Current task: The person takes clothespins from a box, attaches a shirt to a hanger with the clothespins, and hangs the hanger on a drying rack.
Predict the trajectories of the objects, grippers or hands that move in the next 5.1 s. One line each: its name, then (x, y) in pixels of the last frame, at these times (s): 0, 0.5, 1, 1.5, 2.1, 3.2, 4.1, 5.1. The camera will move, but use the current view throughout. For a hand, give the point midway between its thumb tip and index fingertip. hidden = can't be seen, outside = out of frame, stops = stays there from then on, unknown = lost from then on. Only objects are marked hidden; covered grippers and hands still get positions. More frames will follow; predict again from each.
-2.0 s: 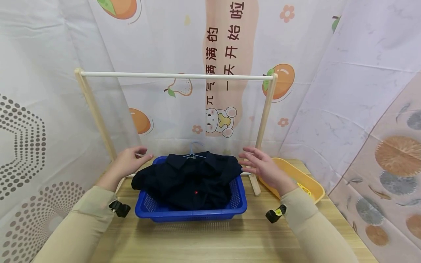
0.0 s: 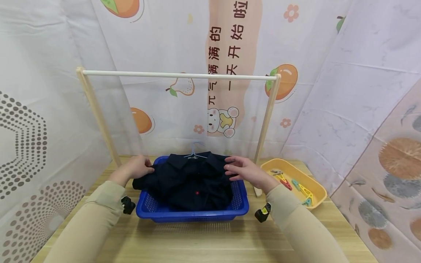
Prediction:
left hand: (148, 172) (148, 172) (147, 171) (147, 172) (145, 170) (144, 168) (142, 169) (140, 165)
right hand: (225, 164) (224, 165) (225, 164) (226, 164) (229, 161) (235, 157) (240, 158) (248, 156)

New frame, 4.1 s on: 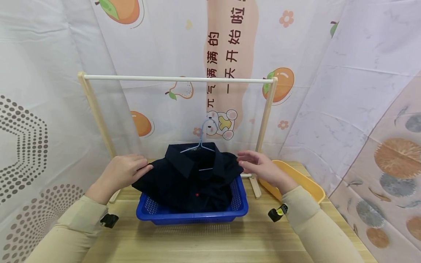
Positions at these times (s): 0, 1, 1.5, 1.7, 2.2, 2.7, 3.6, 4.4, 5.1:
dark navy shirt on a blue hanger: (192, 178) (193, 175) (194, 175) (195, 175) (198, 173) (201, 173) stops
left hand: (143, 171) (141, 167) (143, 168) (145, 168) (148, 168) (153, 167) (157, 167) stops
right hand: (238, 159) (247, 158) (257, 156) (262, 155) (275, 153) (289, 150) (302, 149) (302, 157) (302, 163)

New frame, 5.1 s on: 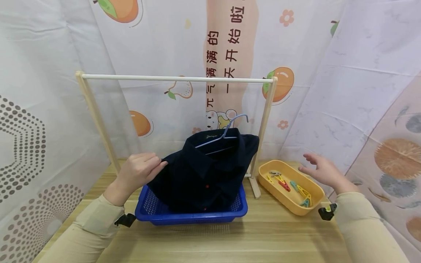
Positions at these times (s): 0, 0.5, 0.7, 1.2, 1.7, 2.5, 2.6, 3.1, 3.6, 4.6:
yellow clothespin: (304, 192) (304, 192) (304, 192) (304, 192) (304, 192) (304, 192) (304, 192) (304, 192) (293, 190) (295, 189)
right hand: (301, 163) (300, 167) (300, 170) (301, 178) (299, 183) (299, 190) (299, 190) (298, 192) (292, 191) (298, 196)

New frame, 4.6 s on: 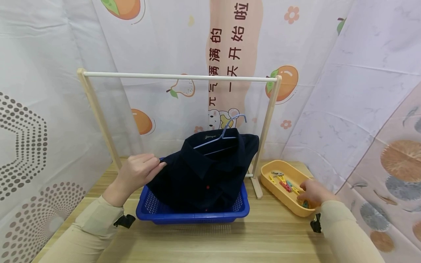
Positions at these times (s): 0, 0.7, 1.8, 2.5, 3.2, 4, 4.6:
yellow clothespin: (298, 190) (298, 191) (298, 191) (300, 188) (301, 181) (299, 171) (294, 166)
right hand: (300, 197) (302, 200) (303, 198) (305, 194) (305, 185) (302, 174) (298, 168)

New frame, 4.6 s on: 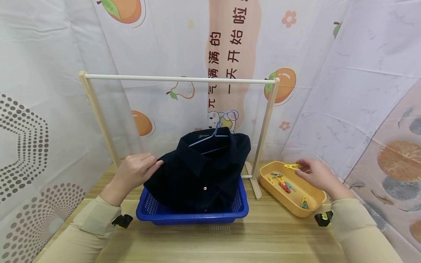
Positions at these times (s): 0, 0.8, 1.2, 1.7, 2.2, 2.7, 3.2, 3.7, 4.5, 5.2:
yellow clothespin: (293, 167) (280, 161) (272, 159) (258, 157) (246, 154) (236, 152) (228, 151) (217, 150) (202, 146) (188, 148)
right hand: (296, 169) (283, 163) (275, 161) (261, 158) (249, 156) (240, 154) (230, 152) (220, 151) (204, 147) (189, 149)

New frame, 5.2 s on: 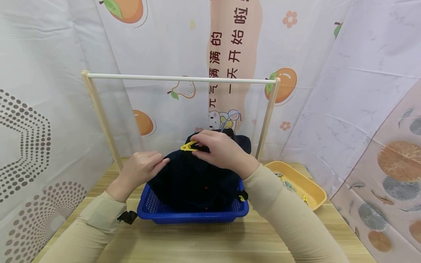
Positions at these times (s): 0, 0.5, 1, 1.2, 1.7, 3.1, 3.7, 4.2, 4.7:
yellow clothespin: (189, 147) (183, 147) (183, 152) (183, 152) (185, 153) (182, 151) (182, 150) (182, 148) (178, 146)
right hand: (189, 148) (183, 150) (182, 153) (183, 154) (186, 155) (179, 153) (177, 151) (180, 146) (190, 141)

